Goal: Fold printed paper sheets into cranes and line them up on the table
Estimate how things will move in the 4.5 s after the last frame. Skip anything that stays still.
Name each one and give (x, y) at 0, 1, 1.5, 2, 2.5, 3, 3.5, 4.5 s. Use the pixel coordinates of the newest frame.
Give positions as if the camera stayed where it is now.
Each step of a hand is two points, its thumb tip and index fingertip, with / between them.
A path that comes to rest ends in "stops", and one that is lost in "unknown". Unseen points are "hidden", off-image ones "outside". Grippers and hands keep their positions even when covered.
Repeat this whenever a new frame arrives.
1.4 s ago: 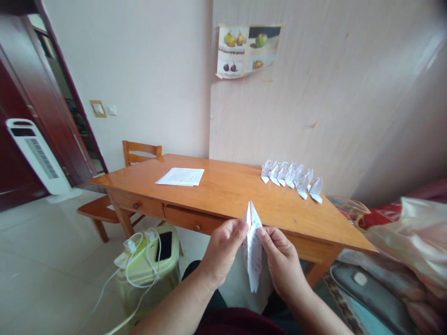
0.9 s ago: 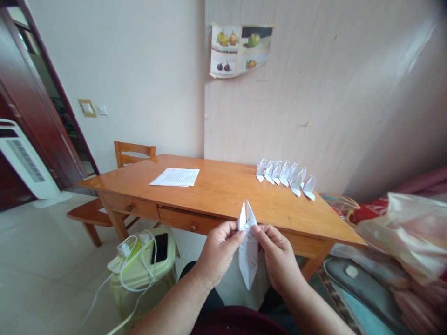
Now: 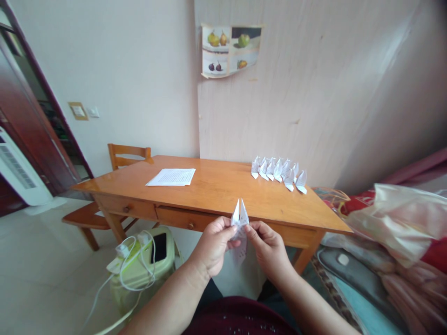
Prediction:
partly folded white paper crane: (240, 229) (241, 233) (241, 233) (244, 238) (246, 239) (235, 235) (233, 238) (231, 242)
left hand: (240, 227)/(239, 227) (245, 229)/(250, 227) (248, 231)/(250, 230) (251, 234)/(253, 231) (255, 238)/(257, 235) (234, 223)/(237, 222) (235, 221)/(237, 223) (233, 222)/(232, 222)
right hand: (247, 229)/(245, 233) (245, 228)/(247, 232) (247, 227)/(247, 232) (245, 228)/(241, 234) (247, 220)/(243, 223) (257, 216)/(251, 216) (241, 238)/(244, 243) (239, 236)/(241, 248)

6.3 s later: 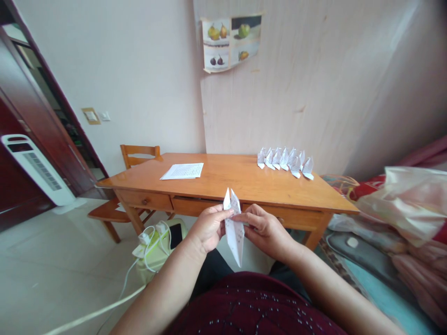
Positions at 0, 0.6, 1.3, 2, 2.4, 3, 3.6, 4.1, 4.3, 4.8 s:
partly folded white paper crane: (234, 225) (237, 226) (236, 222) (240, 220) (241, 219) (242, 220) (244, 219) (241, 219) stops
left hand: (237, 212)/(238, 208) (239, 212)/(239, 210) (239, 211)/(241, 210) (235, 214)/(242, 211) (238, 222)/(243, 206) (236, 213)/(232, 212) stops
right hand: (245, 229)/(231, 220) (239, 220)/(237, 222) (239, 218)/(242, 220) (243, 213)/(246, 218) (243, 212)/(247, 217) (244, 211)/(247, 215) (246, 209)/(249, 214) (248, 210)/(247, 214) (248, 209)/(249, 214) (247, 210)/(252, 209)

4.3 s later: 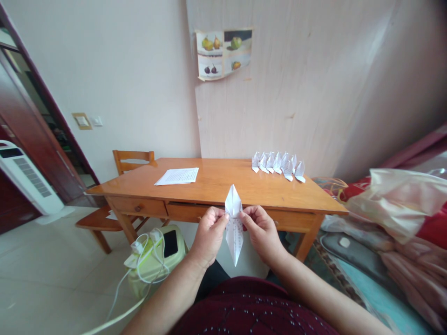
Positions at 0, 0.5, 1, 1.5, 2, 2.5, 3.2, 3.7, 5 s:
partly folded white paper crane: (234, 222) (234, 221) (235, 225) (234, 224) (234, 226) (233, 229) (234, 231) (236, 230) (237, 225)
right hand: (242, 213)/(244, 218) (241, 214)/(247, 213) (242, 214)/(240, 221) (242, 214)/(242, 223) (242, 215)/(243, 225) (242, 218)/(243, 228) (241, 219)/(242, 227) (242, 220)/(244, 225) (244, 217)/(245, 225)

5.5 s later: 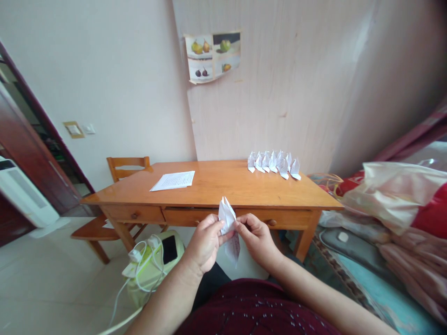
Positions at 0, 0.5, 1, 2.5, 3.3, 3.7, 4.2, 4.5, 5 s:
partly folded white paper crane: (229, 227) (229, 227) (230, 229) (230, 230) (231, 229) (235, 233) stops
left hand: (229, 221)/(226, 221) (229, 221)/(229, 220) (230, 221)/(229, 221) (231, 221)/(231, 221) (232, 220)/(230, 223) (239, 223)/(236, 229) stops
right hand: (237, 224)/(237, 228) (237, 223)/(238, 228) (238, 223)/(239, 229) (239, 220)/(240, 228) (237, 220)/(241, 229) (235, 219)/(235, 223) (239, 215)/(239, 222) stops

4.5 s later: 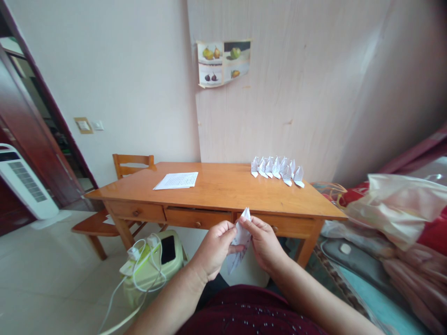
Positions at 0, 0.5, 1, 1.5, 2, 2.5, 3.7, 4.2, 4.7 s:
partly folded white paper crane: (240, 237) (241, 238) (241, 239) (233, 233) (237, 234) (235, 235) (236, 232) (233, 213) (230, 213)
left hand: (242, 227)/(241, 235) (244, 228)/(241, 234) (242, 232)/(240, 235) (230, 223)/(228, 226) (237, 225)/(237, 226) (236, 223)/(238, 228) (237, 223)/(237, 231) (234, 222)/(235, 220) (234, 219)/(234, 219)
right hand: (242, 219)/(242, 227) (243, 219)/(242, 227) (249, 212)/(240, 219) (237, 232)/(239, 241) (240, 225)/(245, 239) (239, 227)/(243, 240) (243, 224)/(246, 235) (238, 227)/(239, 234) (232, 234)/(230, 232)

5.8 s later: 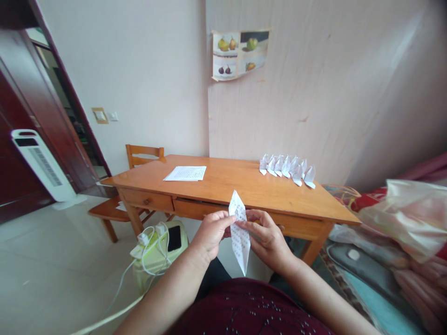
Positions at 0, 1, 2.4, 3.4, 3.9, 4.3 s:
partly folded white paper crane: (240, 229) (242, 213) (242, 209) (248, 210) (251, 211) (256, 213)
left hand: (239, 218)/(235, 222) (239, 223)/(240, 222) (246, 222)/(246, 216) (250, 218)/(245, 217) (249, 218)/(246, 216) (254, 222)/(251, 222)
right hand: (247, 235)/(238, 222) (245, 220)/(248, 227) (251, 217)/(249, 225) (258, 221)/(256, 229) (258, 225)/(263, 236) (260, 222)/(256, 225)

